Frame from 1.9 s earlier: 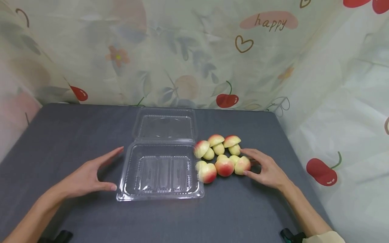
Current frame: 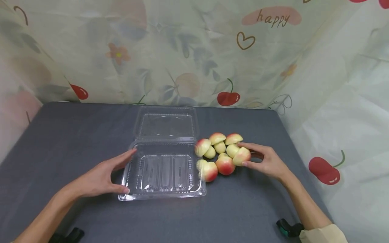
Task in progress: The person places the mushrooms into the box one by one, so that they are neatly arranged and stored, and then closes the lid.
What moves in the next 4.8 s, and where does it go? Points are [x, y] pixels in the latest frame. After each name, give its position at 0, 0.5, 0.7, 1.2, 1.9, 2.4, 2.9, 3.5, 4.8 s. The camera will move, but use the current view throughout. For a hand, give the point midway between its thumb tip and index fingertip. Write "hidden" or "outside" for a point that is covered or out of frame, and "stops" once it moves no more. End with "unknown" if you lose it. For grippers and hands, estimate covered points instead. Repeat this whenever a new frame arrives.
red-and-cream toy mushroom: [239, 155] [233, 153] [228, 154] [212, 156] [194, 166] [189, 174] [188, 180] [185, 180] [184, 181]
right hand: [238, 154] [233, 152] [228, 153] [212, 156] [195, 166] [189, 174] [187, 179] [186, 178] [216, 160]

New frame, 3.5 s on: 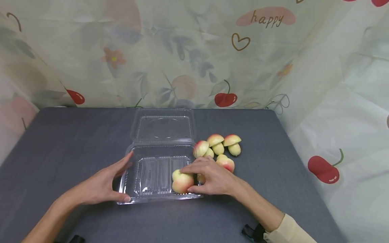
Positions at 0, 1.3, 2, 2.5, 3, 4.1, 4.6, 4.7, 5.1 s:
red-and-cream toy mushroom: [226, 165] [226, 165] [226, 165] [224, 166] [226, 162] [196, 154] [174, 162] [169, 165] [157, 173]
right hand: [184, 180] [214, 161] [222, 163] [221, 164] [223, 160] [196, 154] [173, 163] [169, 164] [156, 170]

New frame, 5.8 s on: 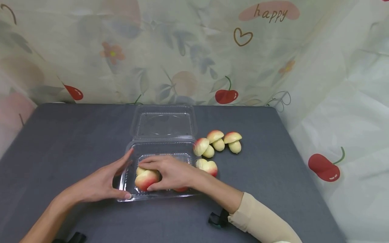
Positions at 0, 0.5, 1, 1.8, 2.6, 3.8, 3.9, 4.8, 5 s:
red-and-cream toy mushroom: [207, 167] [207, 167] [207, 167] [207, 167] [207, 167] [207, 167] [208, 171] [214, 166] [214, 163]
right hand: [145, 175] [144, 179] [146, 178] [160, 167] [185, 161] [206, 165] [206, 166] [212, 163] [214, 161]

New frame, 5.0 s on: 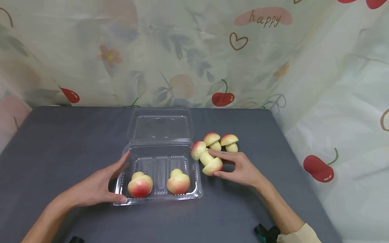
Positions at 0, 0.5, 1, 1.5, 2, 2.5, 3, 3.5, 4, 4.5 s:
red-and-cream toy mushroom: [211, 164] [202, 161] [187, 163] [171, 167] [161, 173] [160, 179] stops
right hand: [211, 163] [203, 159] [188, 162] [172, 165] [162, 171] [160, 177] [158, 179] [159, 180] [164, 172] [177, 160]

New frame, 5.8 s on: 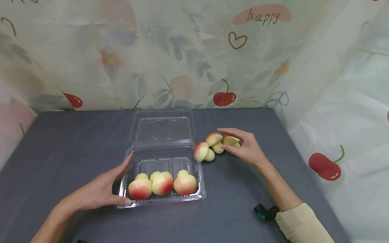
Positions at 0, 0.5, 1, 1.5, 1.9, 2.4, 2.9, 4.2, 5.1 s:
red-and-cream toy mushroom: [232, 142] [232, 142] [232, 142] [232, 143] [233, 140] [233, 135] [225, 130] [191, 144] [174, 149]
right hand: [220, 139] [231, 136] [231, 141] [230, 142] [231, 139] [230, 133] [223, 129] [192, 142] [175, 148]

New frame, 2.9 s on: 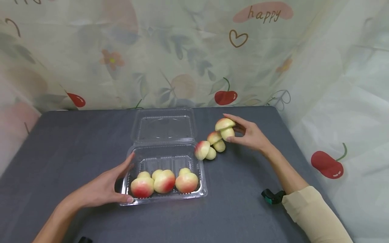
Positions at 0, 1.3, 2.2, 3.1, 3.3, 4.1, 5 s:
red-and-cream toy mushroom: [226, 128] [192, 142] [176, 147] [160, 153] [157, 155] [146, 160] [145, 159]
right hand: [224, 127] [193, 141] [176, 146] [161, 152] [158, 154] [148, 158] [147, 158]

